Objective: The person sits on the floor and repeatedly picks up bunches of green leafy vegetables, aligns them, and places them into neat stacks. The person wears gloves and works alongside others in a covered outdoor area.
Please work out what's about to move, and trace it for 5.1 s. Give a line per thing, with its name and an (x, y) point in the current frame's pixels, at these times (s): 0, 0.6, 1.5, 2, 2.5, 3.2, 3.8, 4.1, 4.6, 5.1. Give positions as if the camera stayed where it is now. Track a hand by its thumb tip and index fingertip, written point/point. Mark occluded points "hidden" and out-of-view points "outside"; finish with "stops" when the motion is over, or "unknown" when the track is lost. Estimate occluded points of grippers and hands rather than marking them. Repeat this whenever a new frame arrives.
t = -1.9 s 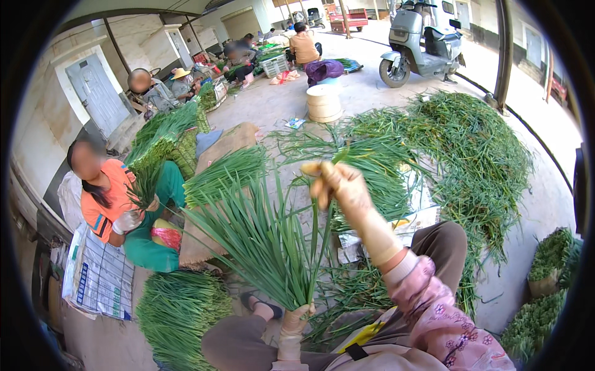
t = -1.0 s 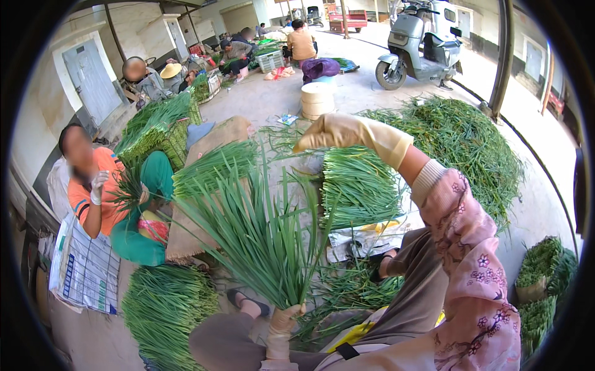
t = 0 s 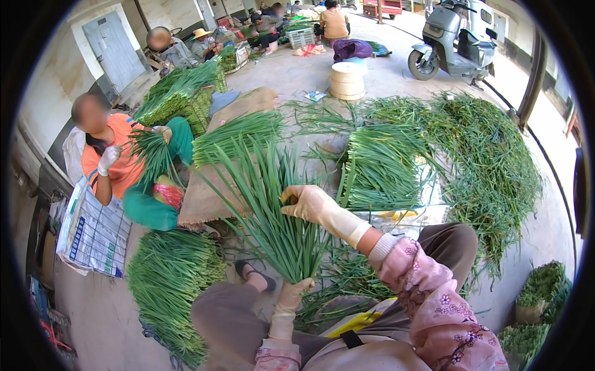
bunch of green garlic chives: (279, 223) (273, 223) (279, 222) (279, 219) (307, 210) (326, 213) (298, 222) (284, 226) (268, 221) (267, 219)
left hand: (310, 279)/(310, 273) (297, 277)/(299, 271) (311, 283)/(314, 276) (310, 282)/(312, 276) (318, 264)/(314, 259) (331, 276)/(294, 249) (302, 279)/(326, 267) (303, 271)/(315, 253) (305, 268)/(316, 252) (303, 264)/(317, 250)
right hand: (283, 210)/(286, 200) (370, 133)/(365, 144) (282, 188)/(290, 179) (290, 175)/(285, 176) (340, 260)/(343, 234) (323, 255)/(321, 240) (316, 273)/(314, 266) (329, 242)/(332, 236) (319, 272)/(324, 258) (320, 271)/(320, 263)

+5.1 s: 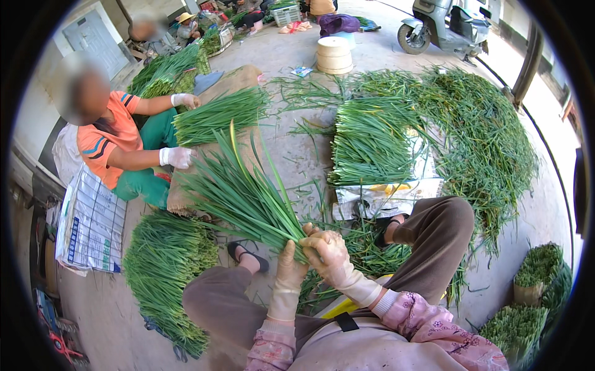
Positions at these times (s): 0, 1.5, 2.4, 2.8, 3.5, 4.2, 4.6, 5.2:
bunch of green garlic chives: (251, 197) (256, 199) (244, 200) (250, 195) (249, 196) (256, 199) (224, 191) (225, 194)
left hand: (290, 242)/(305, 227) (290, 250)/(295, 227) (283, 238)/(284, 218) (290, 236)/(290, 216) (302, 237)/(298, 224) (287, 224)/(290, 217) (270, 201)/(265, 192) (252, 213)/(254, 201)
right hand: (308, 249)/(308, 241) (289, 198)/(289, 199) (360, 183)/(368, 172) (305, 246)/(310, 241) (303, 230)/(315, 226) (302, 234)/(301, 228) (374, 223)/(369, 219) (331, 233)/(332, 237)

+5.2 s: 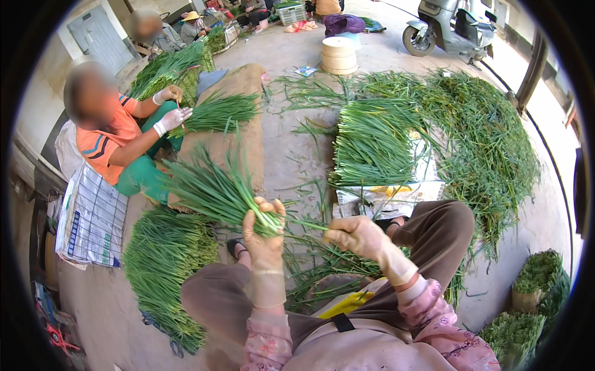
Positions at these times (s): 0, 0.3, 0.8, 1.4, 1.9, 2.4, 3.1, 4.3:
bunch of green garlic chives: (223, 193) (195, 206) (235, 192) (260, 187) (269, 192) (291, 197) (295, 201) (282, 196)
left hand: (250, 212)/(252, 201) (217, 211)/(220, 203) (292, 238)/(288, 224) (305, 244)/(304, 236) (308, 247)/(307, 241) (322, 254)/(317, 241) (322, 256)/(323, 241) (315, 256)/(313, 250)
right hand: (328, 235)/(329, 239) (424, 198)/(417, 201) (299, 243)/(301, 228) (308, 267)/(311, 242) (337, 203)/(332, 191) (301, 249)/(304, 232) (317, 242)/(310, 231) (294, 200)/(302, 195)

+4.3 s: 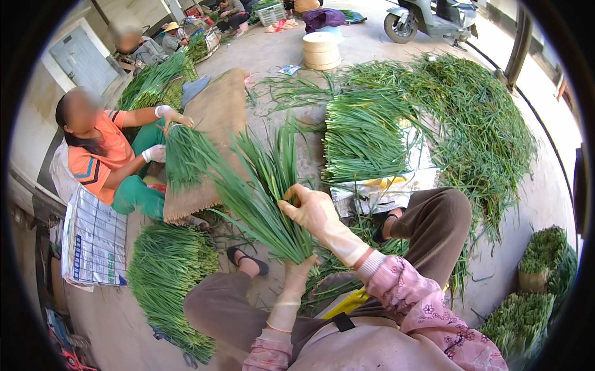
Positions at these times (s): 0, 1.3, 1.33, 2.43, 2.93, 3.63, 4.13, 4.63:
bunch of green garlic chives: (274, 199) (252, 209) (254, 209) (290, 258) (297, 264) (312, 258) (289, 295) (297, 262)
left hand: (314, 257)/(311, 251) (293, 255)/(292, 246) (296, 256)/(294, 247) (297, 304)/(294, 288) (284, 305)/(273, 272) (293, 308)/(294, 304) (284, 275)/(298, 287) (266, 220)/(262, 184)
right hand: (285, 204)/(292, 198) (344, 227)/(349, 209) (334, 234)/(340, 215) (300, 291)/(305, 286) (320, 260)/(322, 258) (303, 308)/(269, 282) (293, 305)/(274, 270) (268, 255)/(258, 236)

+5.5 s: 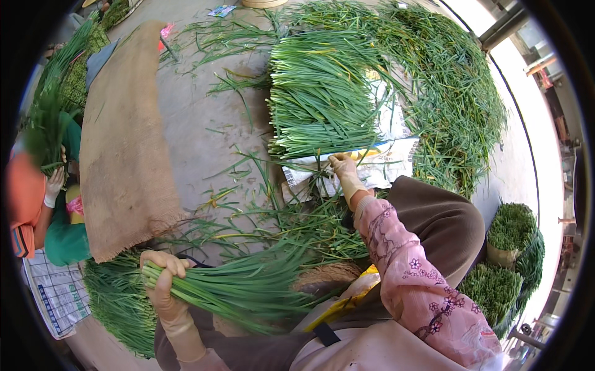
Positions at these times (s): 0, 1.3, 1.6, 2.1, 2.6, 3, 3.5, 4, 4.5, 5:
bunch of green garlic chives: (228, 288) (162, 238) (134, 213) (184, 236) (190, 253) (196, 285) (194, 271) (177, 255) (180, 262) (179, 255)
left hand: (168, 270)/(158, 262) (86, 284)/(89, 271) (104, 282)/(106, 270) (114, 276)/(120, 263) (120, 275)/(126, 268) (121, 283)/(129, 276) (123, 276)/(131, 264) stops
right hand: (328, 158)/(330, 158) (357, 160)/(307, 140) (405, 188)/(384, 183) (336, 344)/(306, 308) outside/(271, 358) (350, 270)/(320, 248) (280, 323)/(274, 306) (286, 244)/(269, 228) (247, 292)/(248, 282) (279, 254)/(268, 247)

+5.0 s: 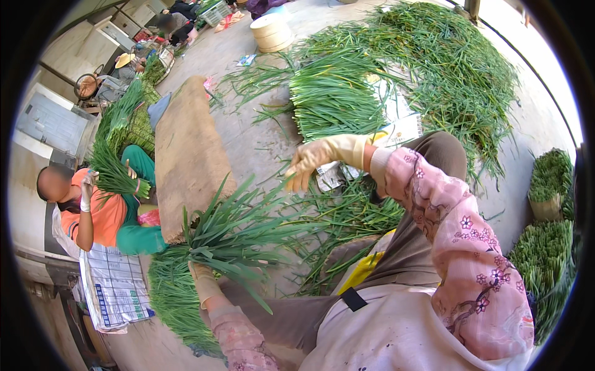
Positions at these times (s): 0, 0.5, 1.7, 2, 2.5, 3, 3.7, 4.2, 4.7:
bunch of green garlic chives: (237, 239) (228, 229) (231, 210) (234, 212) (241, 210) (191, 177) (221, 212) (250, 208) (195, 157)
left hand: (188, 251)/(194, 243) (188, 253)/(194, 245) (193, 252)/(198, 244) (194, 253)/(199, 245) (191, 254)/(199, 244) (161, 240)/(167, 232) (203, 197)/(189, 188) (180, 224)/(181, 216) (267, 198)/(263, 194)
right hand: (286, 177)/(287, 186) (273, 158)/(272, 170) (258, 224)/(259, 238) (291, 208)/(282, 212) (251, 235)/(259, 239) (320, 224)/(313, 222) (243, 241)/(215, 168) (259, 214)/(248, 200) (183, 179)/(172, 167)

